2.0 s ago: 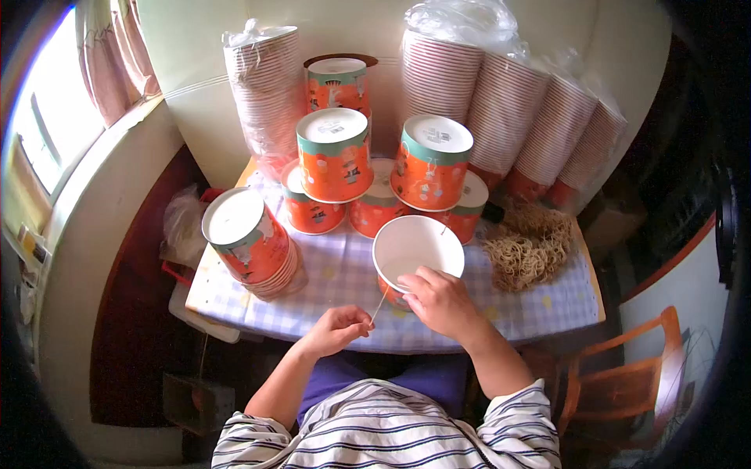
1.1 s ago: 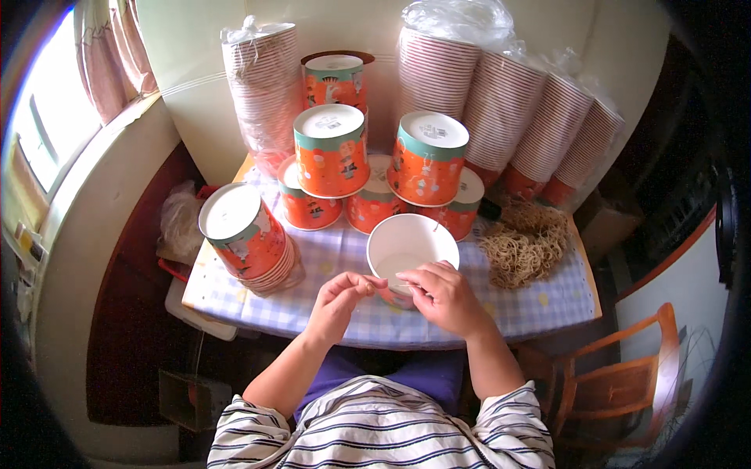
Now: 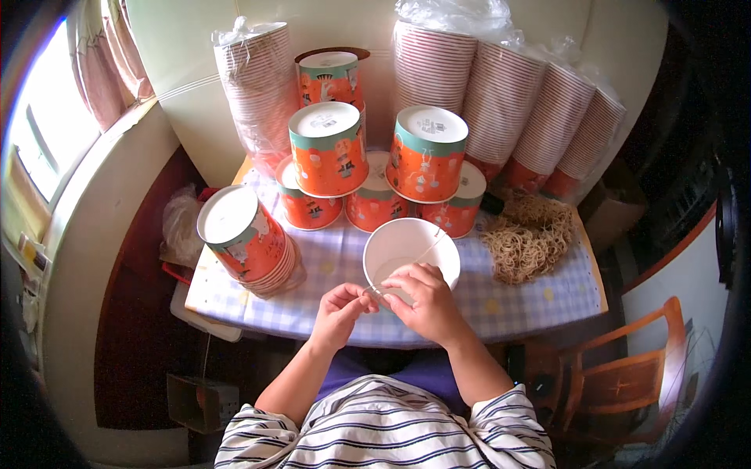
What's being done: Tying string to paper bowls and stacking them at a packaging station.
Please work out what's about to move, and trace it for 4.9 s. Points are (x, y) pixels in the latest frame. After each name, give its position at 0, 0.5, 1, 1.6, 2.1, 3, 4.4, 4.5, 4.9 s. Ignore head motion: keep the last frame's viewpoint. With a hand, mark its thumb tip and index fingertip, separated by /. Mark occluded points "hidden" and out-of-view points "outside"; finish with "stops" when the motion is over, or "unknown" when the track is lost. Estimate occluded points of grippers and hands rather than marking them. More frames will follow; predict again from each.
orange paper bowl with white interior: (411, 263) (410, 263) (405, 263) (401, 259) (401, 258) (399, 259) (402, 243) stops
piece of tan string: (398, 270) (372, 289) (386, 278) (388, 274) (389, 272) (388, 273) (391, 262) (392, 264) (399, 269)
left hand: (364, 298)/(366, 297) (365, 302)/(365, 297) (369, 311)/(365, 306) (370, 313)/(364, 308) (370, 314)/(365, 310) (371, 313)/(366, 307) (378, 286)/(374, 278) (372, 285)/(369, 282) (368, 280)/(370, 282)
right hand: (391, 295)/(392, 287) (390, 308)/(390, 304) (393, 317)/(393, 311) (395, 318)/(396, 304) (392, 318)/(395, 309) (385, 309)/(386, 305) (414, 287)/(415, 284) stops

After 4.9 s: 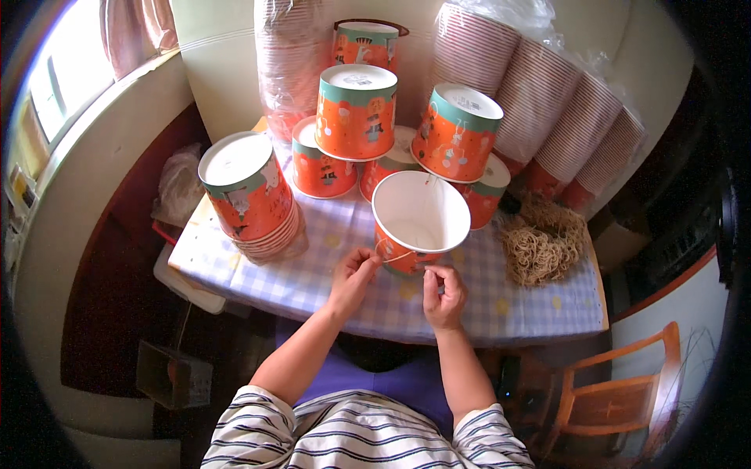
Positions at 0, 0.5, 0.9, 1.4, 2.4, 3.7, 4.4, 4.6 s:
left hand: (376, 257)/(378, 260) (382, 248)/(383, 253) (385, 248)/(385, 254) (384, 249)/(384, 256) (383, 248)/(382, 253) (411, 280)/(401, 265) (407, 274)/(402, 276) (391, 276)/(389, 275)
right hand: (428, 271)/(429, 267) (473, 235)/(472, 235) (483, 250)/(484, 245) (479, 249)/(477, 247) (472, 250)/(466, 251) (405, 231)/(412, 247) (405, 220)/(414, 242) (405, 220)/(416, 241)

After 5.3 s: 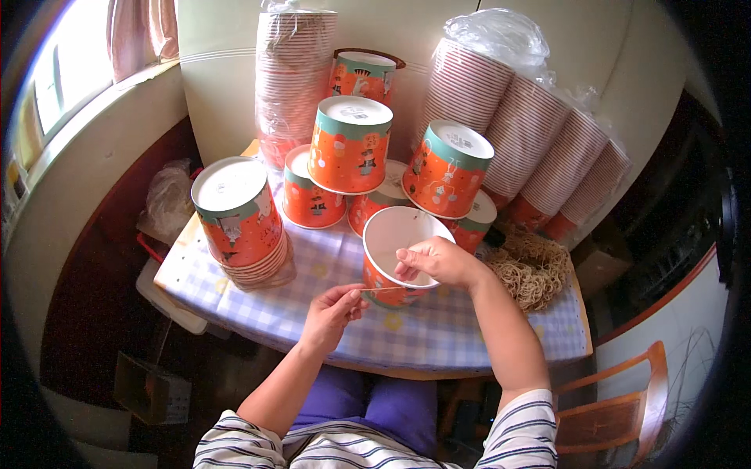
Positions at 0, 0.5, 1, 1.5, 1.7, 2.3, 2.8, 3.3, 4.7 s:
piece of tan string: (388, 287) (388, 283) (390, 290) (388, 283) (393, 274) (394, 257) (399, 253) (394, 255) (385, 256)
left hand: (354, 290)/(363, 287) (364, 296)/(370, 292) (358, 299)/(364, 301) (357, 296)/(359, 304) (357, 288)/(361, 295) (349, 282)/(363, 274) (367, 284)/(372, 270) (377, 282)/(382, 273) (367, 289)/(366, 284)
right hand: (397, 253)/(398, 274) (390, 268)/(398, 289) (406, 270)/(398, 266) (404, 271)/(398, 261) (402, 269)/(398, 255) (401, 268)/(397, 260) (404, 272)/(395, 267) (400, 279)/(388, 269) (393, 289)/(392, 279)

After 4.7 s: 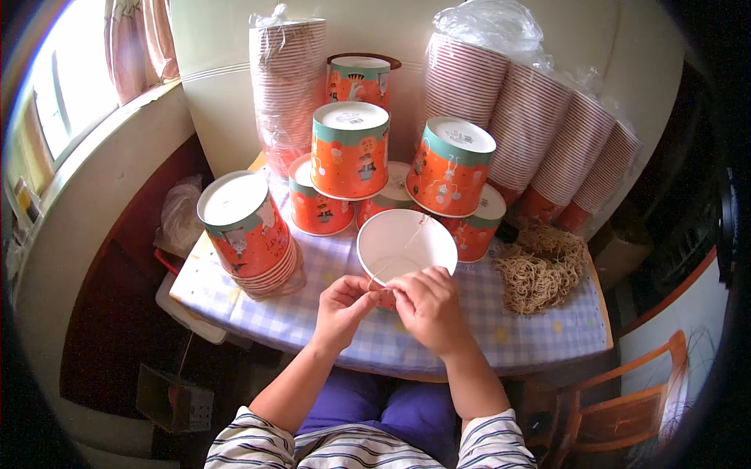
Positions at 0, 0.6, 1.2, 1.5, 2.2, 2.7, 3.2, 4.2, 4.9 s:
left hand: (373, 294)/(372, 289) (375, 302)/(369, 297) (374, 299)/(371, 294) (375, 299)/(370, 295) (376, 302)/(374, 294) (380, 305)/(378, 300) (373, 302)/(369, 297) (370, 304)/(367, 300) (368, 307)/(366, 303)
right hand: (399, 293)/(396, 283) (402, 312)/(404, 304) (399, 302)/(406, 295) (396, 298)/(403, 292) (400, 298)/(402, 291) (394, 305)/(400, 301) (387, 298)/(385, 298) (378, 299)/(373, 296) (382, 301)/(374, 299)

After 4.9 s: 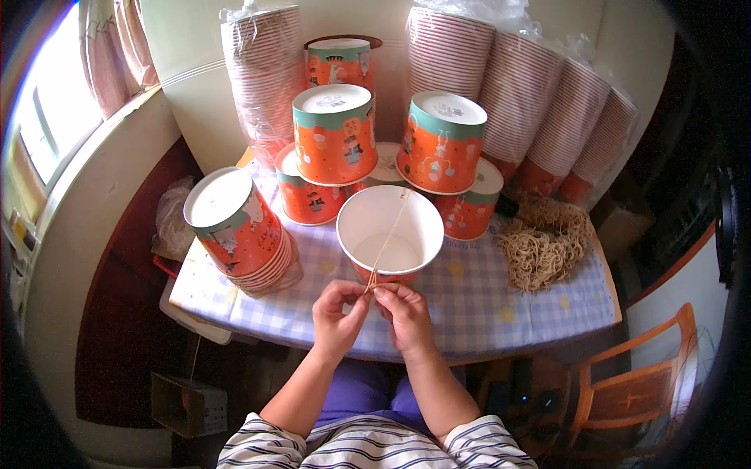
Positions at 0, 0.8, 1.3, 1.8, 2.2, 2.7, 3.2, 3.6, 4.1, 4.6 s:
left hand: (367, 296)/(364, 291) (364, 297)/(364, 294) (361, 299)/(360, 299) (360, 292)/(361, 290) (376, 297)/(371, 277) (369, 293)/(368, 286) (367, 289)/(368, 289) (353, 286)/(362, 284) (362, 288)/(365, 286) (363, 289)/(366, 287)

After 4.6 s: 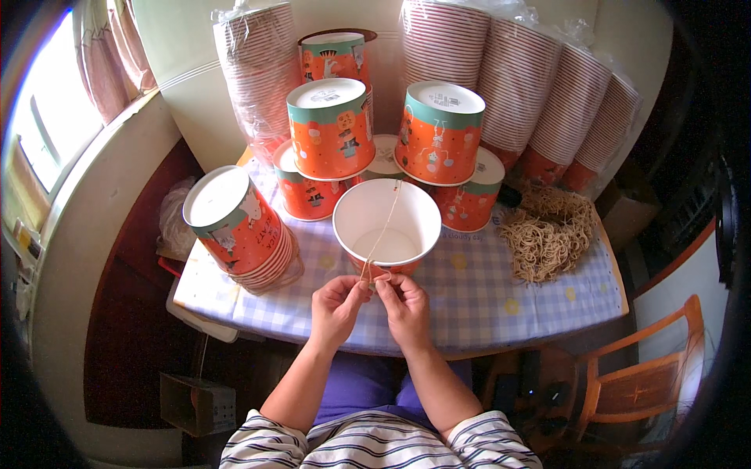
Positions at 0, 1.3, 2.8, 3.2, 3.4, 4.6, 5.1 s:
piece of tan string: (372, 252) (367, 252) (353, 247) (351, 250) stops
left hand: (364, 283)/(367, 282) (359, 293)/(359, 295) (374, 292)/(374, 274) (369, 293)/(370, 281) (369, 293)/(370, 282) (370, 297)/(373, 291) (372, 299)/(374, 293)
right hand: (380, 281)/(377, 281) (370, 293)/(364, 288) (384, 272)/(375, 270) (382, 282)/(377, 278) (380, 283)/(376, 279) (380, 268)/(376, 268) (387, 263)/(382, 268)

